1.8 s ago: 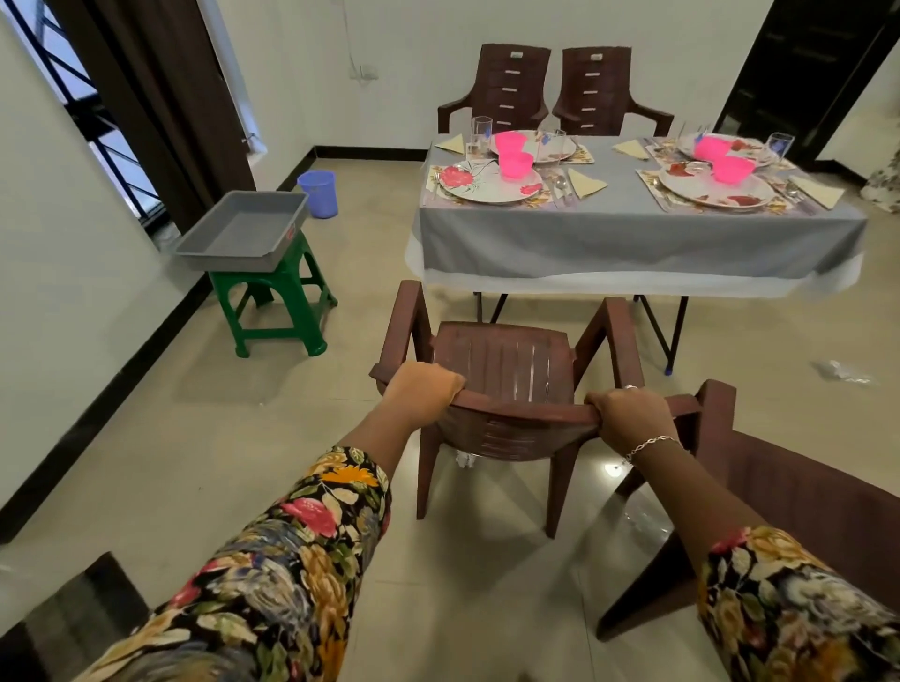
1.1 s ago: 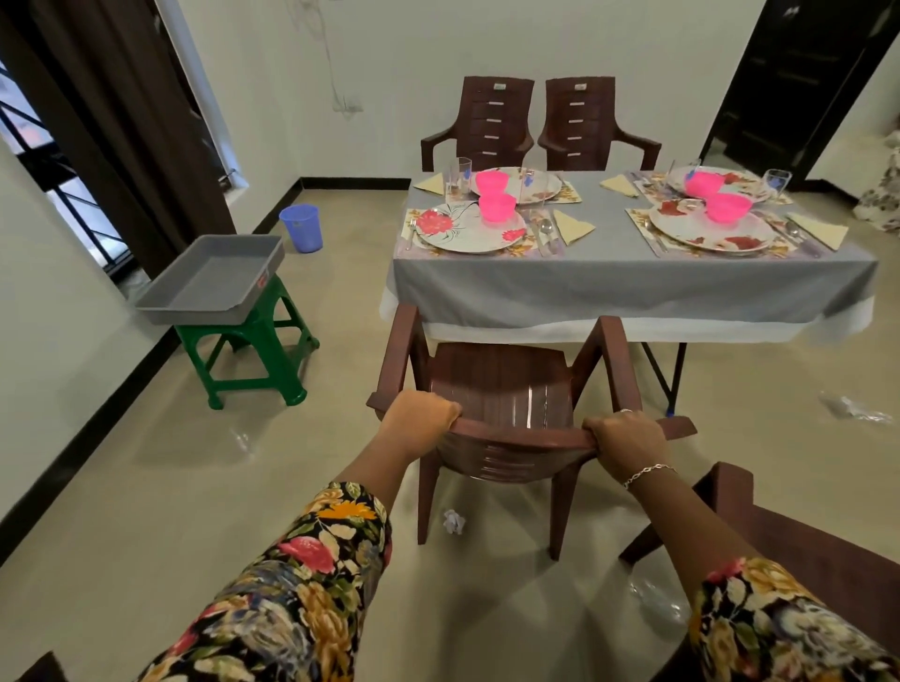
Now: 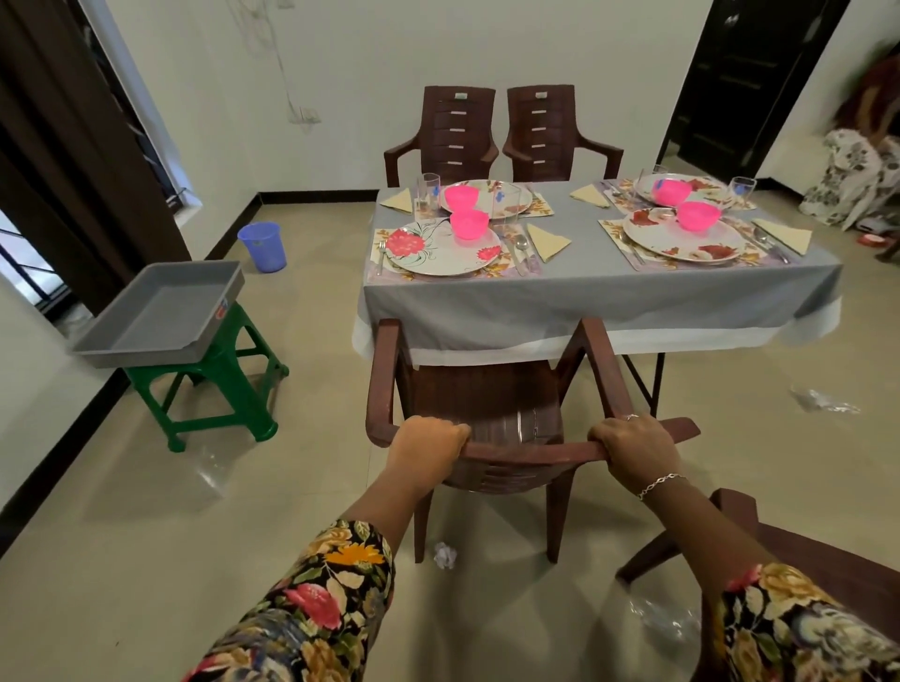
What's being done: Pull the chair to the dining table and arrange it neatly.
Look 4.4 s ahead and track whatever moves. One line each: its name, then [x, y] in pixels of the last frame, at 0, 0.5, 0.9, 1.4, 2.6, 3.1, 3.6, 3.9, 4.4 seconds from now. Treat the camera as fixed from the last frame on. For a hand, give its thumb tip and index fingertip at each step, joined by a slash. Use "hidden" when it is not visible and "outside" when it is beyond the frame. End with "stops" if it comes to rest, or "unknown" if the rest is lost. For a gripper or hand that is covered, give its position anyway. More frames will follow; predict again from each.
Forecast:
brown plastic armchair: [489, 429] [486, 423] [451, 421] stops
brown plastic armchair: [823, 562] [823, 562] [823, 562] [823, 562] outside outside [827, 564] [806, 522] [783, 467]
left hand: [454, 439]/[456, 436] [438, 472]/[450, 453] [681, 584]/[658, 507] outside outside outside outside outside outside
right hand: [616, 469]/[606, 462] [638, 534]/[619, 454] outside/[837, 628] outside outside outside outside outside outside

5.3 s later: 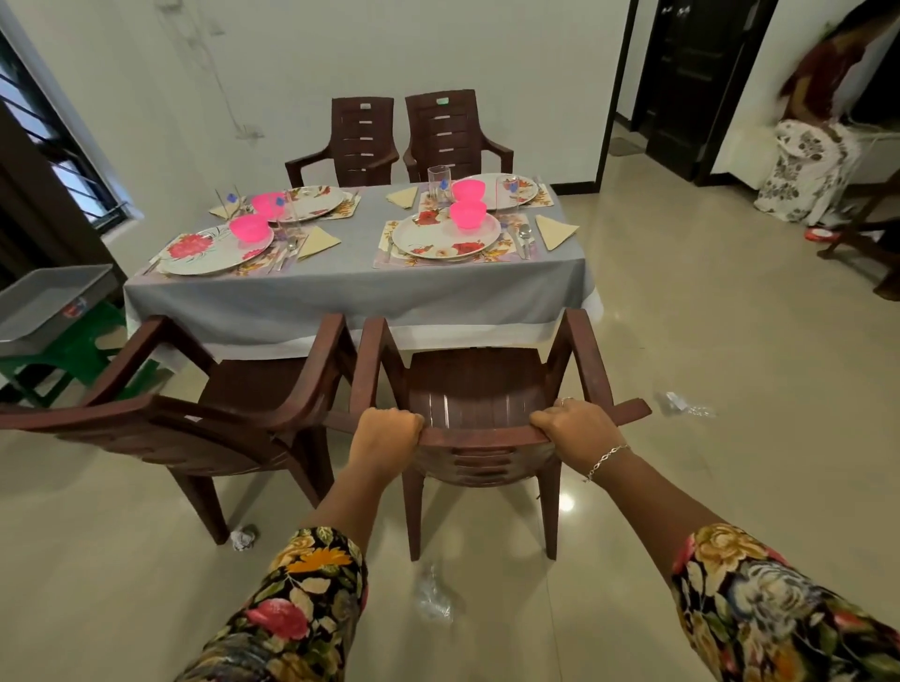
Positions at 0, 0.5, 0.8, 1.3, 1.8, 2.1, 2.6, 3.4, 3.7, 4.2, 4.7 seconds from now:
brown plastic armchair: [478, 415] [496, 395] [512, 384] [467, 135] stops
left hand: [406, 443]/[408, 449] [432, 405]/[434, 411] [472, 449]/[463, 415] [678, 330]/[648, 324] [697, 277]/[685, 283] [653, 240]/[643, 245] [612, 192]/[603, 197] [553, 133]/[551, 133] [537, 117]/[534, 121] [512, 96]/[511, 100] [462, 85]/[458, 89]
right hand: [566, 469]/[556, 452] [564, 436]/[556, 423] [532, 428]/[531, 405] [678, 343]/[668, 342] [724, 281]/[714, 281] [677, 233]/[668, 235] [630, 188]/[624, 190] [584, 141]/[582, 132] [563, 126]/[561, 118] [536, 104]/[536, 98] [483, 90]/[482, 94]

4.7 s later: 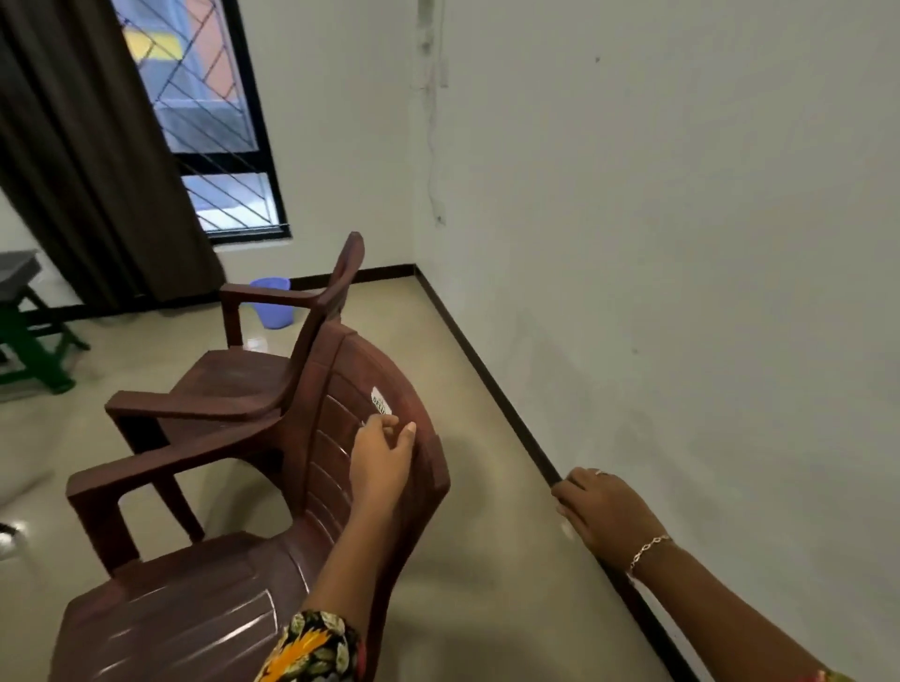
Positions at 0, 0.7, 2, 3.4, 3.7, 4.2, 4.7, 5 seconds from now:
brown plastic armchair: [274, 541] [320, 525] [197, 586] outside outside outside outside outside
left hand: [408, 422]/[396, 420] [415, 416]/[370, 396] [288, 514]/[268, 516] outside outside outside outside outside
right hand: [563, 502]/[562, 502] [403, 377]/[374, 368] [297, 413]/[293, 418] [16, 473]/outside outside outside outside [113, 437]/[34, 437]

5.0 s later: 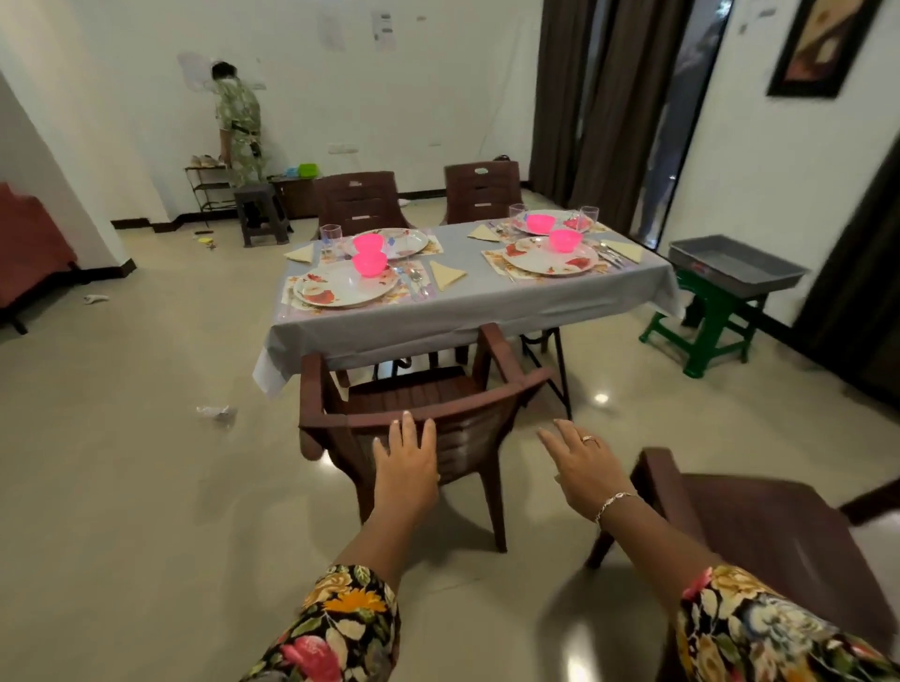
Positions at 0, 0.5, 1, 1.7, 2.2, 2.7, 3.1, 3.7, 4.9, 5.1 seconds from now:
brown plastic armchair: [780, 541] [780, 541] [780, 541] outside outside outside [833, 414] [781, 350] [761, 333] [760, 335]
left hand: [434, 468]/[427, 413] [698, 598]/[677, 524] outside outside outside [899, 552]/outside [833, 474]/[852, 453] [771, 359]/[765, 357] [731, 365]/[740, 355] [744, 352]/[729, 331]
right hand: [574, 509]/[549, 450] [837, 621]/[829, 557] outside outside outside outside outside [853, 372]/[852, 361] [820, 341]/[818, 332] [821, 336]/[804, 312]

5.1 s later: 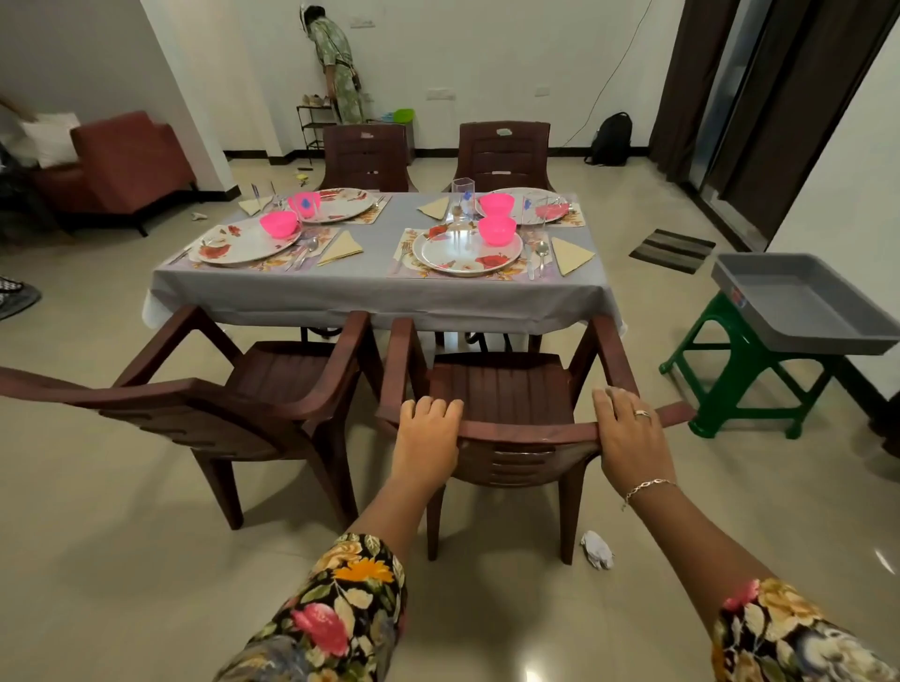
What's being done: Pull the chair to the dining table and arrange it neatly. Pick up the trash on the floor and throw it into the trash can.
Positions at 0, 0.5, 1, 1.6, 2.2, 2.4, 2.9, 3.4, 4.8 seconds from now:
brown plastic armchair: [506, 419] [465, 428] stops
crumpled clear plastic wrapper: outside outside outside outside outside outside [636, 666] [648, 553] [610, 537]
left hand: [453, 435]/[458, 400] outside/[290, 643] outside outside outside outside [623, 668]/[607, 654] [644, 558]/[635, 551] [613, 546]/[602, 542]
right hand: [617, 449]/[604, 405] outside outside outside outside outside outside/[751, 681] [737, 578]/[733, 568] [618, 560]/[622, 554]

